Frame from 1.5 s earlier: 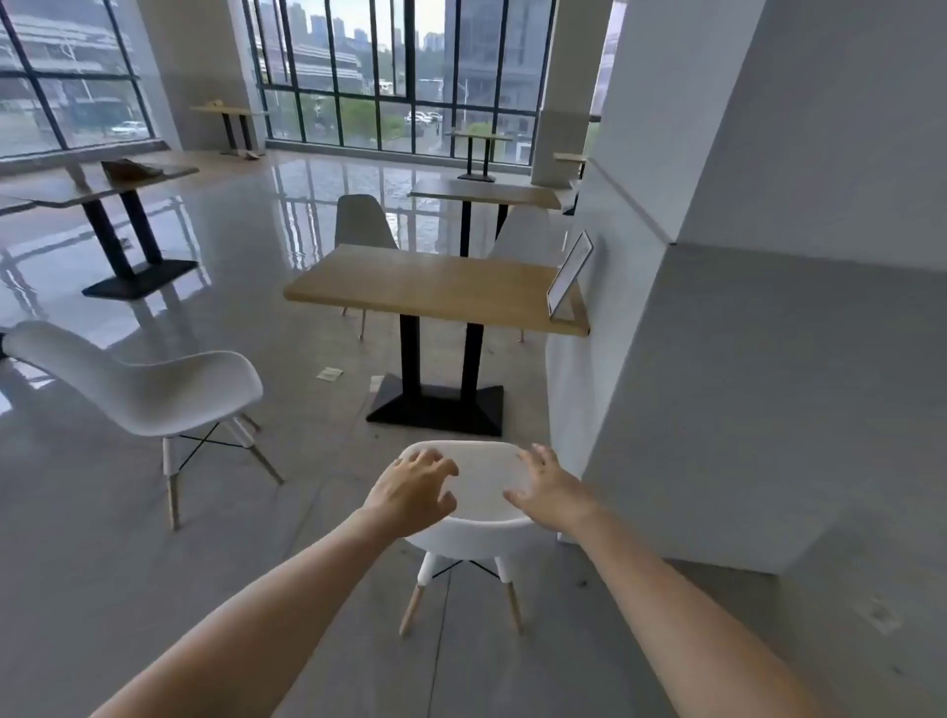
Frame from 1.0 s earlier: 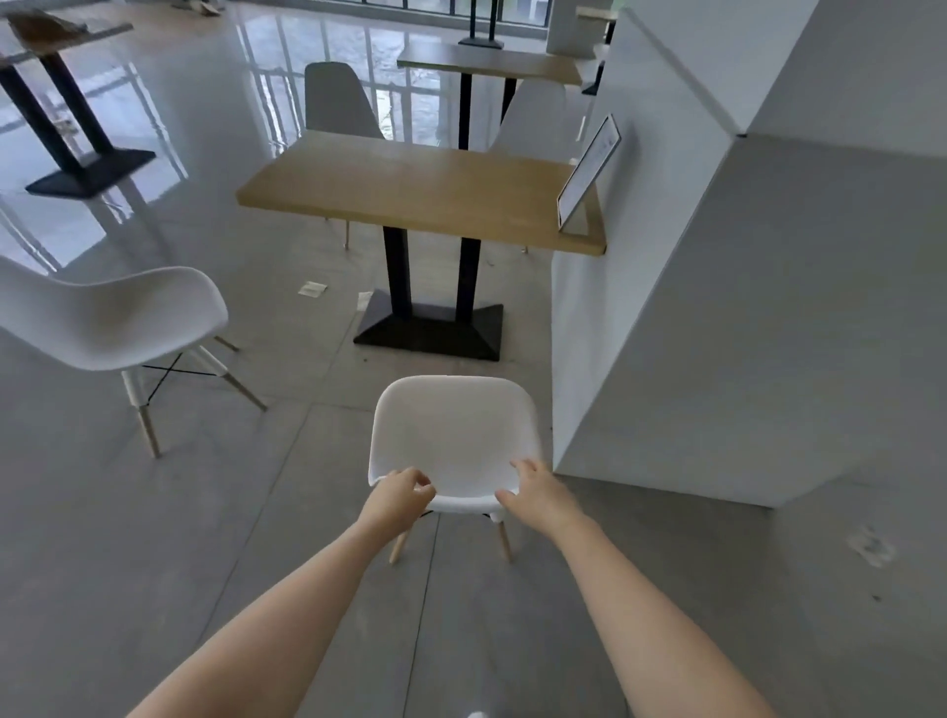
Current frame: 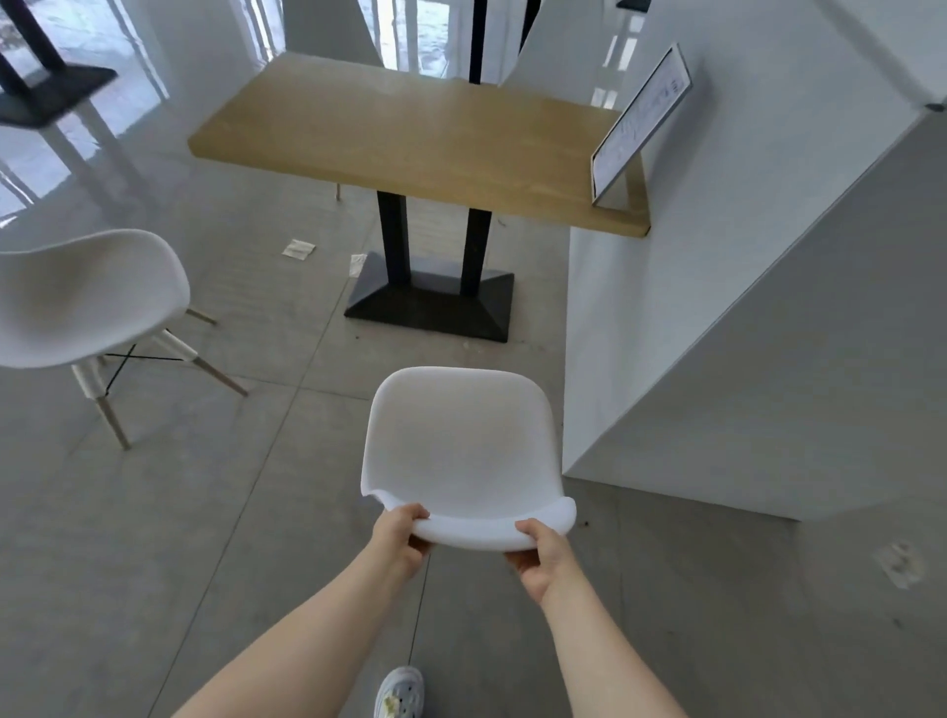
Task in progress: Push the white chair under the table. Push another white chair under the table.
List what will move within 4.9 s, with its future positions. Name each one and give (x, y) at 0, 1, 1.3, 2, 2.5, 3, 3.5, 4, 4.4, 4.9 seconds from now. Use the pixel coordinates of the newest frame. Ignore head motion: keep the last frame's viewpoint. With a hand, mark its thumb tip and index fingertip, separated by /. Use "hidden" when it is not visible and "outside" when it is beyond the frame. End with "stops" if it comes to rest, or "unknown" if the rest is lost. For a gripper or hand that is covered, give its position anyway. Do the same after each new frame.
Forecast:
white chair with wooden legs: (463, 462) (507, 365) (514, 345) (521, 328) (526, 323) (534, 330) stops
left hand: (429, 520)/(422, 500) (496, 352)/(490, 342) (504, 317)/(497, 309) (511, 287)/(506, 281) (478, 277)/(484, 276) (288, 311)/(299, 316) outside outside outside outside
right hand: (512, 529)/(519, 511) (562, 361)/(568, 358) (566, 327)/(571, 326) (571, 296)/(575, 297) (547, 296)/(548, 296) (424, 329)/(422, 324) (91, 370)/(83, 363) outside outside outside

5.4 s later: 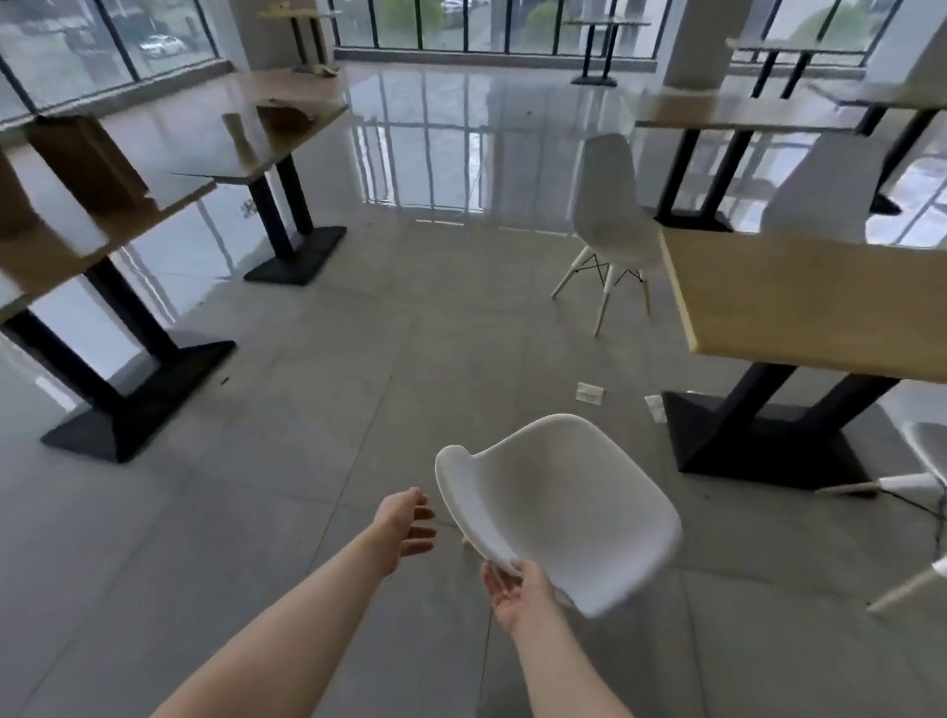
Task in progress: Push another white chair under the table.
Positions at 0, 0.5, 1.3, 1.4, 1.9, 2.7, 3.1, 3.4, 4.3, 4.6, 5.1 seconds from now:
white chair with wooden legs: (559, 511) (564, 509) (559, 518) (571, 523) (650, 536) (734, 525) (757, 514) (754, 499) (752, 503) (762, 505) (759, 481)
left hand: (422, 495)/(432, 504) (450, 465)/(455, 475) (489, 478)/(492, 473) (509, 492)/(512, 484) (635, 505)/(635, 494) (842, 521)/(834, 508) (907, 510)/(892, 498) (914, 492)/(899, 480) outside/(929, 495) (937, 488)/(935, 489) (763, 386)/(768, 381)
right hand: (504, 567)/(498, 563) (515, 544)/(515, 540) (542, 541)/(550, 535) (572, 555)/(582, 549) (715, 573)/(721, 563) outside outside outside outside outside (869, 388)/(872, 381)

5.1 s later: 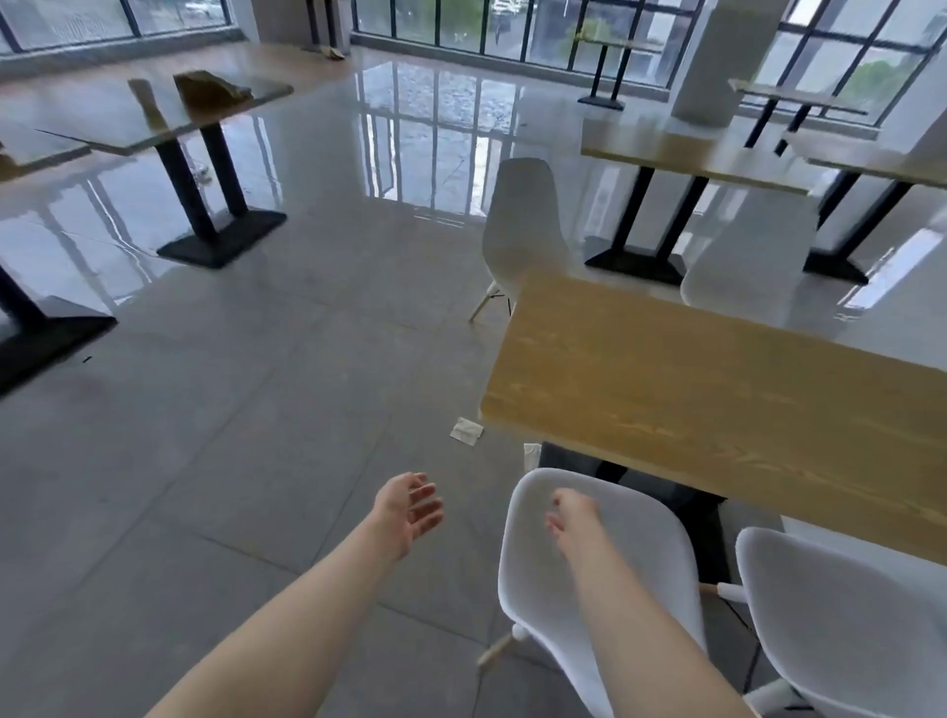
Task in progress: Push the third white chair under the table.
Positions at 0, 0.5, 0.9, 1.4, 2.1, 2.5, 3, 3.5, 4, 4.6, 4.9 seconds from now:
off-white chair with wooden legs: (525, 240) (525, 240) (525, 240) (525, 240) (525, 240) (525, 240) (525, 240) (525, 240) (529, 235) (532, 248) (547, 254)
left hand: (420, 487)/(429, 480) (324, 326)/(332, 321) (316, 238)/(324, 236) (312, 175)/(320, 175) (379, 123)/(385, 123) (417, 113)/(423, 116) (479, 122)/(484, 125) (515, 140)/(517, 142) (530, 148)/(528, 149) (543, 164)/(544, 168) (565, 169)/(568, 175)
right hand: (553, 504)/(552, 498) (435, 342)/(432, 334) (409, 261)/(407, 254) (388, 201)/(385, 193) (432, 144)/(430, 137) (454, 132)/(452, 125) (489, 141)/(490, 134) (509, 158)/(511, 152) (497, 160)/(501, 160) (515, 171)/(515, 174) (534, 175)/(534, 177)

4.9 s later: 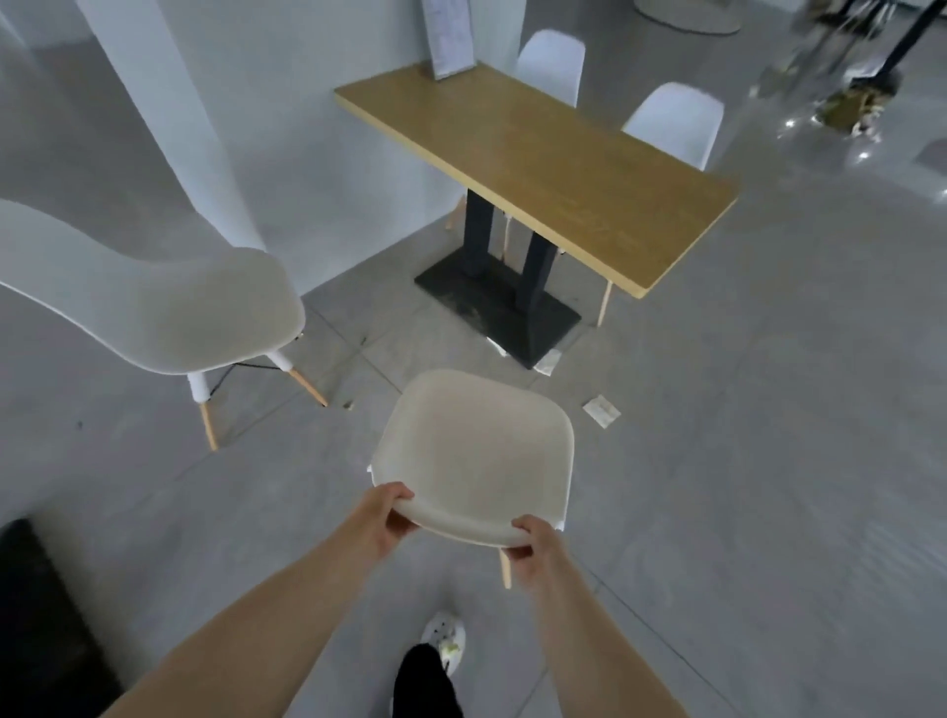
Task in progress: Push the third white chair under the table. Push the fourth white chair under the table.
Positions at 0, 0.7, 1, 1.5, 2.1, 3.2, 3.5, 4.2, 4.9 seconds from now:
off-white chair with wooden legs: (476, 462) (482, 394) (485, 367) (485, 333) (491, 324) (507, 328) stops
left hand: (413, 499)/(413, 485) (426, 378)/(426, 371) (419, 317)/(423, 312) (412, 261)/(419, 258) (422, 252)/(429, 252) (351, 234)/(359, 242) (249, 230)/(259, 234) (74, 201)/(89, 207) (12, 180)/(28, 188)
right hand: (511, 528)/(518, 512) (506, 411)/(514, 403) (487, 362)/(495, 357) (467, 302)/(483, 305) (471, 289)/(480, 294) (434, 263)/(440, 277) (353, 243)/(363, 253) (201, 235)/(218, 243) (91, 254)/(119, 265)

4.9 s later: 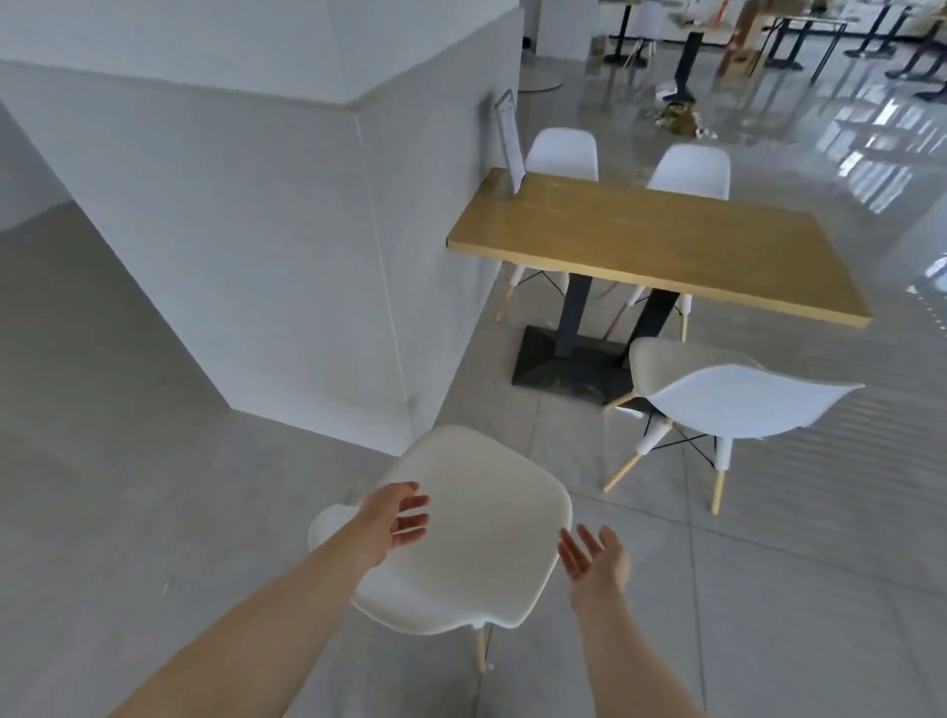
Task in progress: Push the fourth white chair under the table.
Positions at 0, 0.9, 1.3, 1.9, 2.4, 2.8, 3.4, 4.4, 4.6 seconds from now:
off-white chair with wooden legs: (456, 533) (442, 533) (442, 532) (457, 510) (484, 446) (513, 399) (545, 353) (542, 335) (542, 332)
left hand: (413, 491)/(421, 491) (325, 504)/(321, 501) (336, 529)/(336, 529) (361, 505)/(371, 494) (409, 427)/(417, 420) (459, 377)/(457, 367) (511, 335)/(513, 330) (511, 321)/(508, 324) (517, 315)/(515, 320)
right hand: (599, 534)/(594, 529) (458, 622)/(453, 617) (408, 599)/(421, 595) (443, 571)/(455, 558) (491, 472)/(505, 475) (537, 405)/(547, 409) (582, 353)/(586, 350) (596, 340)/(594, 338) (623, 349)/(624, 357)

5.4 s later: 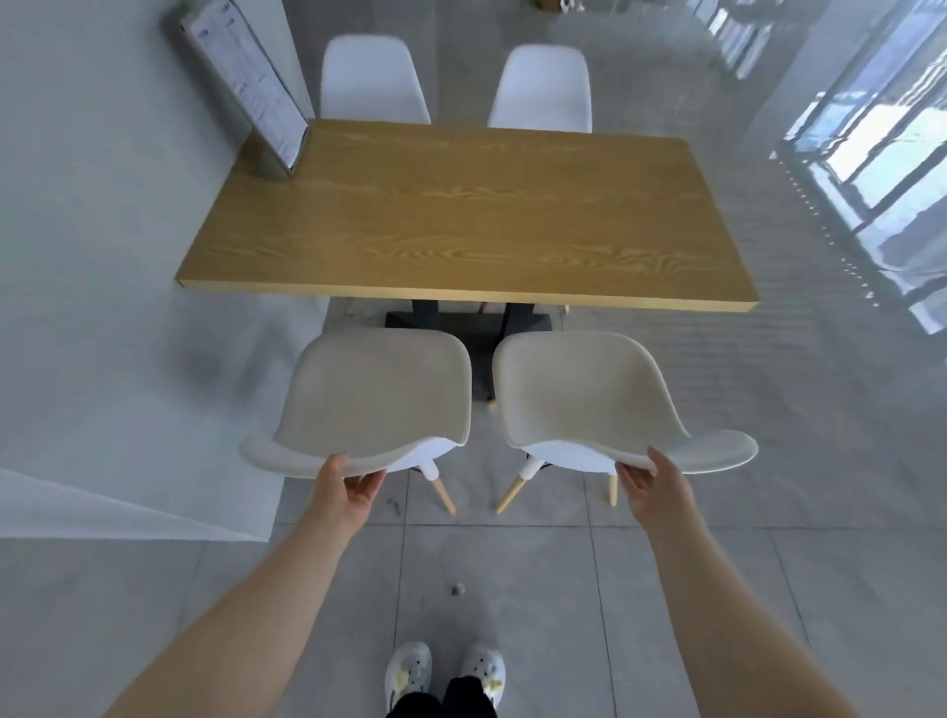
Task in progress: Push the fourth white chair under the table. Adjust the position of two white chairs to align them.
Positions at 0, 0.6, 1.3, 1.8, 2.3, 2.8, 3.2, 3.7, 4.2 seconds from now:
off-white chair with wooden legs: (592, 406) (593, 410) (580, 413) (581, 413) (566, 397) stops
left hand: (357, 452)/(362, 445) (365, 454)/(368, 449) (367, 448)/(364, 445) (368, 456)/(383, 458) (429, 466)/(443, 467) (552, 454)/(567, 455) (769, 492)/(777, 490) (871, 403)/(895, 403) outside
right hand: (644, 450)/(644, 455) (614, 450)/(618, 440) (587, 447)/(596, 437) (588, 463)/(585, 461) (612, 490)/(606, 484) (758, 557)/(746, 539) outside outside outside

